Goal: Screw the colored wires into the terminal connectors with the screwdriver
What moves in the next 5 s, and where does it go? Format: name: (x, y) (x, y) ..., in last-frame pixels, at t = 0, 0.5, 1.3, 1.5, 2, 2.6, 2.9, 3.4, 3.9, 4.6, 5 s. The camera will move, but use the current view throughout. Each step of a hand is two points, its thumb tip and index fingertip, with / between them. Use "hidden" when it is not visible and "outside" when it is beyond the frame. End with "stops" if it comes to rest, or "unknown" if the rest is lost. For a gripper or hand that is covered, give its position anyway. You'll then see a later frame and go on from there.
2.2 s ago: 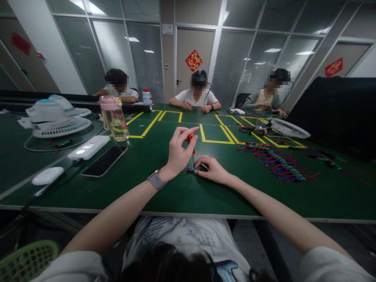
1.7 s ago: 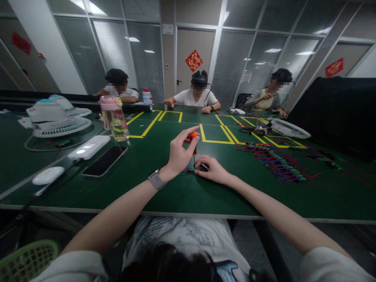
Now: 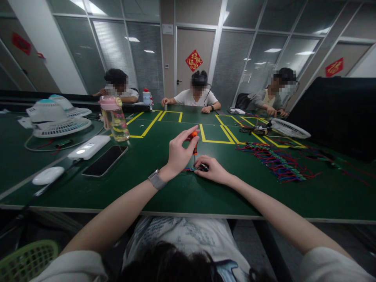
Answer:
left hand: (198, 138)/(200, 127) (198, 139)/(203, 130) (198, 139)/(204, 132) (196, 137)/(203, 128) (196, 138)/(202, 127) (196, 138)/(201, 128) (197, 139)/(203, 132) (197, 138)/(202, 130) (200, 139)/(204, 131) (197, 138)/(202, 129) (134, 156)/(130, 148)
right hand: (195, 172)/(197, 171) (195, 171)/(197, 171) (195, 172)/(197, 170) (195, 172)/(196, 170) (195, 171)/(197, 171) (195, 172)/(197, 171) (196, 172)/(197, 171) (196, 172)/(197, 171) (193, 166)/(193, 161) (194, 155)/(191, 155) (194, 154)/(191, 154)

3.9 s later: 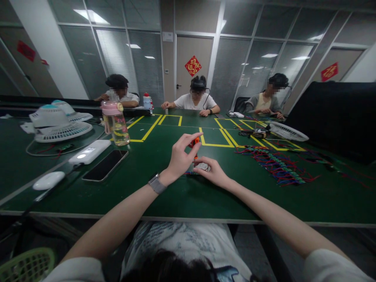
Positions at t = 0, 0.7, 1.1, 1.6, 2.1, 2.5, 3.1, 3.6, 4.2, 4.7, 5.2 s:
left hand: (199, 144)/(204, 135) (197, 142)/(202, 133) (135, 160)/(131, 152) (135, 165)/(129, 160) (135, 165)/(129, 160) (138, 165)/(132, 159) unknown
right hand: (193, 169)/(193, 165) (194, 159)/(192, 159) stops

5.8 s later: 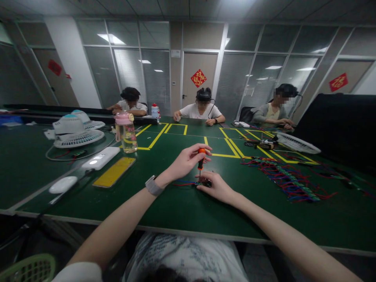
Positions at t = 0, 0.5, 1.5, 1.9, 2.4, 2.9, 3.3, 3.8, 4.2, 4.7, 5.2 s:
orange-handled screwdriver: (200, 162) (201, 162) (196, 162) (196, 161) (188, 158) (192, 175) (193, 177) (193, 177) (192, 176) (181, 154) (169, 161)
left hand: (207, 155)/(213, 151) (204, 152)/(211, 147) (201, 153)/(202, 145) (202, 154)/(203, 144) (182, 144)/(181, 136) (198, 189)/(199, 180) (196, 186)/(196, 183) (196, 187)/(196, 182) (196, 187)/(196, 182) (195, 155)/(192, 154) (180, 157)/(180, 157)
right hand: (197, 186)/(195, 181) (200, 187)/(200, 186) (203, 186)/(203, 187) (202, 186)/(201, 187) (202, 186)/(199, 188) (203, 186)/(199, 188) (201, 184)/(200, 187) (201, 184)/(199, 187) (203, 182)/(201, 185) (211, 176)/(208, 178) (197, 180)/(196, 181)

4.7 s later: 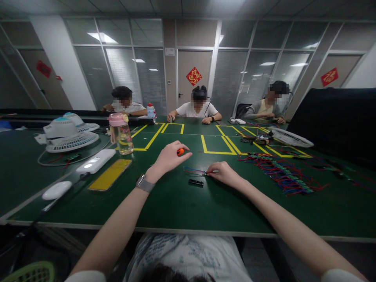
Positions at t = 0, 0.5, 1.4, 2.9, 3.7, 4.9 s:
orange-handled screwdriver: (178, 153) (165, 160) (168, 162) stops
terminal connector with colored wires: (197, 177) (193, 179) (294, 201) stops
left hand: (192, 154)/(189, 153) (176, 156)/(177, 156) (179, 158)/(180, 155) (180, 160)/(180, 158) stops
right hand: (208, 174)/(206, 176) (194, 178)/(193, 179) (300, 208)/(298, 204) (302, 206)/(300, 204) stops

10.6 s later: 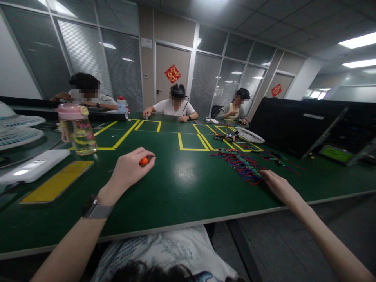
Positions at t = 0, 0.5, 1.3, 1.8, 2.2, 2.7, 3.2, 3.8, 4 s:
terminal connector with colored wires: (259, 179) (257, 176) (256, 174) (255, 174) (253, 171) (252, 170) (250, 167) (248, 164) (248, 165)
row of wired green terminal connectors: (244, 164) (242, 162) (241, 161) (240, 160) (238, 158) (237, 158) (234, 156) (231, 153) (232, 153)
right hand: (267, 179)/(258, 173) (263, 176)/(255, 171) (262, 175)/(256, 171) (260, 175)/(254, 170) (258, 172)/(252, 167) (258, 171)/(251, 166) (256, 168)/(248, 163) (252, 164)/(245, 159) (252, 164)/(245, 159)

